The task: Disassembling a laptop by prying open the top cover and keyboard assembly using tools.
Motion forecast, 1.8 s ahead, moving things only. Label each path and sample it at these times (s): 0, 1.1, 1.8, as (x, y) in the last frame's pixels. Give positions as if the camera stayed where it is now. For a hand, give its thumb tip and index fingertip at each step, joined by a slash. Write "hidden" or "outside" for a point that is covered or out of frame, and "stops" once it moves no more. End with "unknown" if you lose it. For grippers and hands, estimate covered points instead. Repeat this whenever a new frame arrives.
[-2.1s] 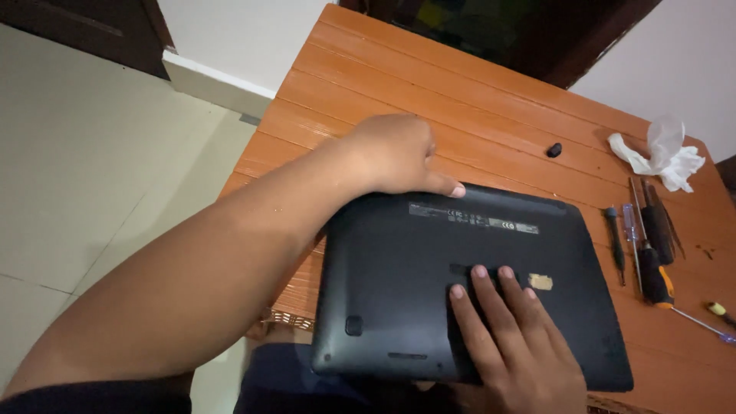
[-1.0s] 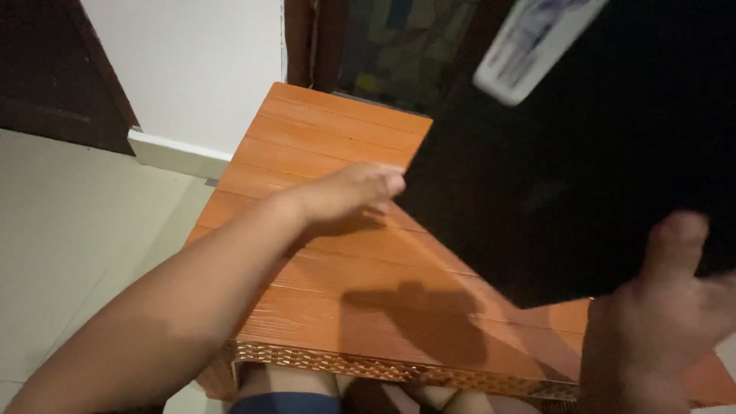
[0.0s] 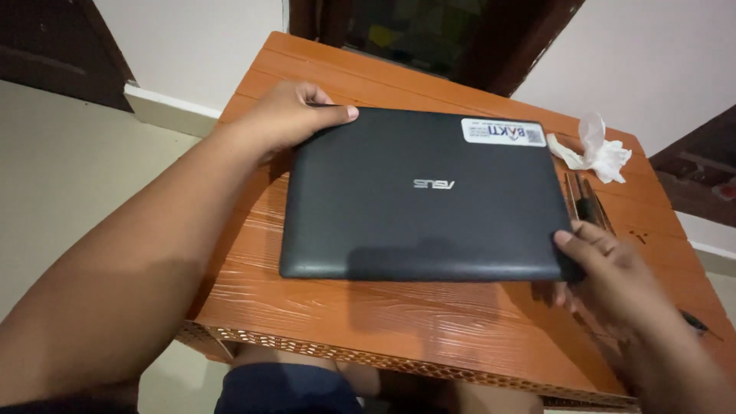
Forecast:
left hand: (357, 113)/(330, 119) (367, 125)/(336, 128) (375, 131)/(337, 134)
right hand: (556, 236)/(551, 249) (538, 250)/(536, 225) (509, 301)/(546, 215)

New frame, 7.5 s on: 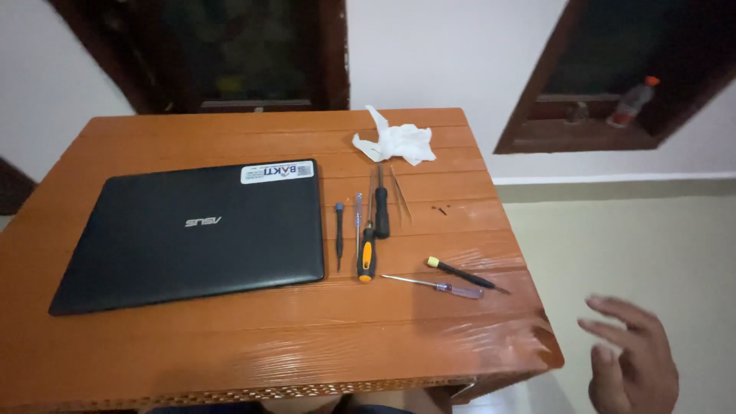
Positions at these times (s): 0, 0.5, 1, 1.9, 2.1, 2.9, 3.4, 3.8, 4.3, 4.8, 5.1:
black ASUS laptop: (201, 232) (201, 232) (201, 232) (145, 274) (147, 275) (143, 270) (143, 270) (143, 270) (143, 270) (142, 272) (148, 271)
flathead screwdriver with clear purple handle: (439, 286) (439, 286) (439, 286) (439, 286) (439, 286) (439, 286) (403, 318) (410, 325) (334, 293) (335, 314) (335, 314)

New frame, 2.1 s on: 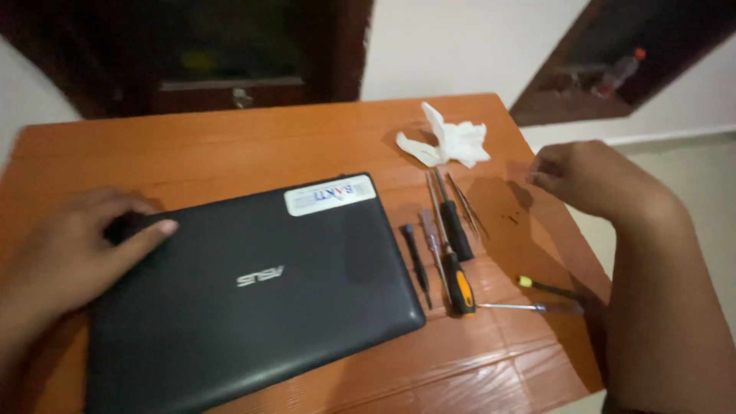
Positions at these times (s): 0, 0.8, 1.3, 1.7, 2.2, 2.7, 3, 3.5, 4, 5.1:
black ASUS laptop: (253, 290) (257, 286) (257, 286) (257, 286) (257, 286) (253, 289) (250, 287) (250, 290) (252, 284) (254, 264)
flathead screwdriver with clear purple handle: (536, 307) (536, 307) (538, 311) (541, 317) (503, 299) (519, 322) stops
right hand: (538, 177)/(541, 186) (598, 321)/(589, 308) (564, 328)/(550, 304) (561, 331)/(548, 314) (473, 349)/(487, 331) (355, 382)/(338, 263) (346, 374)/(342, 256) (342, 374)/(343, 261) (341, 365)/(344, 259) (412, 205)/(421, 236)

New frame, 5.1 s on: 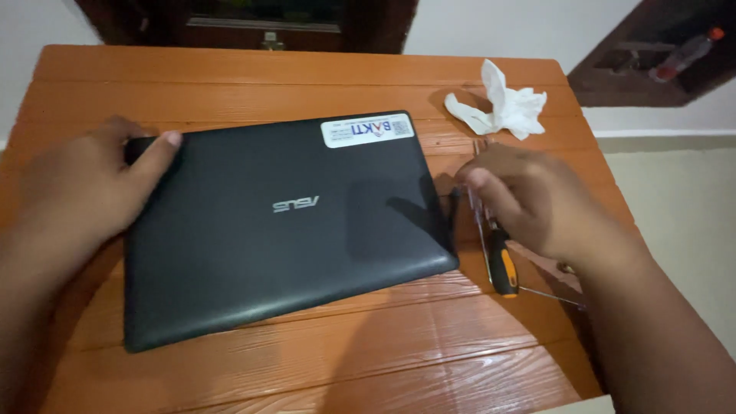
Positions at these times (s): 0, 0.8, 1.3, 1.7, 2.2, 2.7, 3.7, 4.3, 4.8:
black ASUS laptop: (287, 219) (286, 218) (284, 217) (284, 217) (284, 217) (284, 217) (303, 209) (293, 206) (297, 200)
flathead screwdriver with clear purple handle: (563, 301) (563, 301) (563, 301) (582, 304) (577, 299) (578, 301) (530, 317) (323, 286) (350, 274)
left hand: (172, 133)/(149, 145) (173, 136)/(148, 142) (169, 134)/(148, 146) (167, 139)/(149, 157) (163, 134)/(170, 151) (161, 135)/(152, 142) (189, 139)/(160, 142) (289, 298)/(284, 190) (270, 323)/(295, 208)
right hand: (473, 169)/(474, 205) (439, 210)/(455, 223) (540, 185)/(509, 165) (587, 323)/(574, 288) (596, 323)/(586, 298) (593, 319)/(586, 296) (531, 311)/(562, 345) (321, 315)/(326, 267) (353, 299)/(358, 252)

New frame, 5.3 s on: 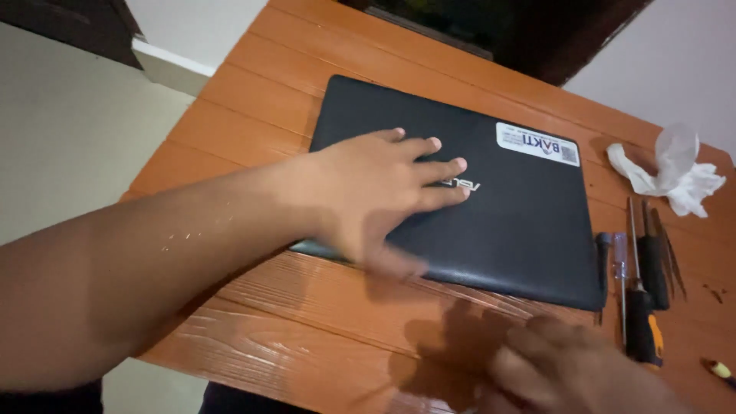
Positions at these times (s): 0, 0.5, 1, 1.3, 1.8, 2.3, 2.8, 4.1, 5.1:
black ASUS laptop: (451, 193) (454, 196) (453, 194) (449, 195) (453, 182) (464, 170) (463, 173) (469, 173) (466, 142)
flathead screwdriver with clear purple handle: (467, 316) (421, 363) (478, 295) (500, 255) (523, 246) (574, 227) (579, 232) (551, 237) (608, 168)
left hand: (419, 276)/(465, 192) (377, 87)/(385, 93) (384, 92)/(388, 89) (381, 92)/(386, 85) (385, 87)/(387, 85) (373, 62)/(385, 85) (371, 66)/(384, 87) (410, 269)/(470, 184) (362, 139)/(386, 86)
right hand: (480, 399)/(512, 394) (423, 370)/(416, 341) (497, 341)/(463, 293) (475, 313)/(496, 262) (485, 275)/(509, 245) (511, 265)/(546, 229) (511, 269)/(541, 227) (501, 269)/(531, 235) (543, 208)/(578, 172)

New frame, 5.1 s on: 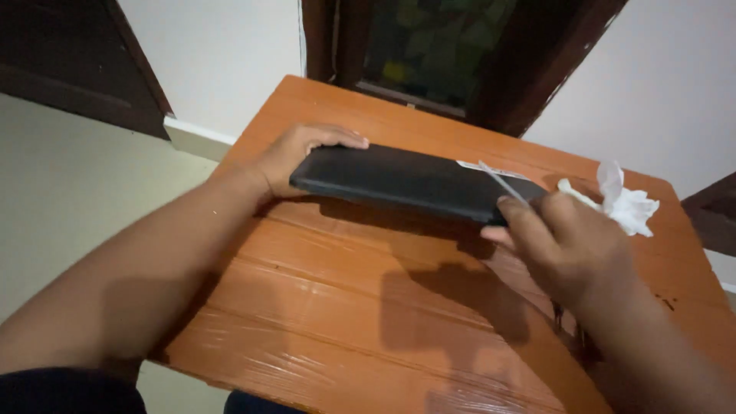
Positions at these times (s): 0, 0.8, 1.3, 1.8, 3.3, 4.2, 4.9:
black ASUS laptop: (425, 184) (449, 167) (446, 171) (448, 179) (508, 165) (440, 182) (439, 179)
flathead screwdriver with clear purple handle: (515, 195) (649, 182) outside (641, 112) outside (536, 154) (671, 185)
left hand: (347, 186)/(364, 147) (364, 172)/(369, 136) (360, 180)/(371, 139) (359, 175)/(370, 143) (361, 119)/(368, 97) (353, 153)/(373, 141) (340, 153)/(369, 142)

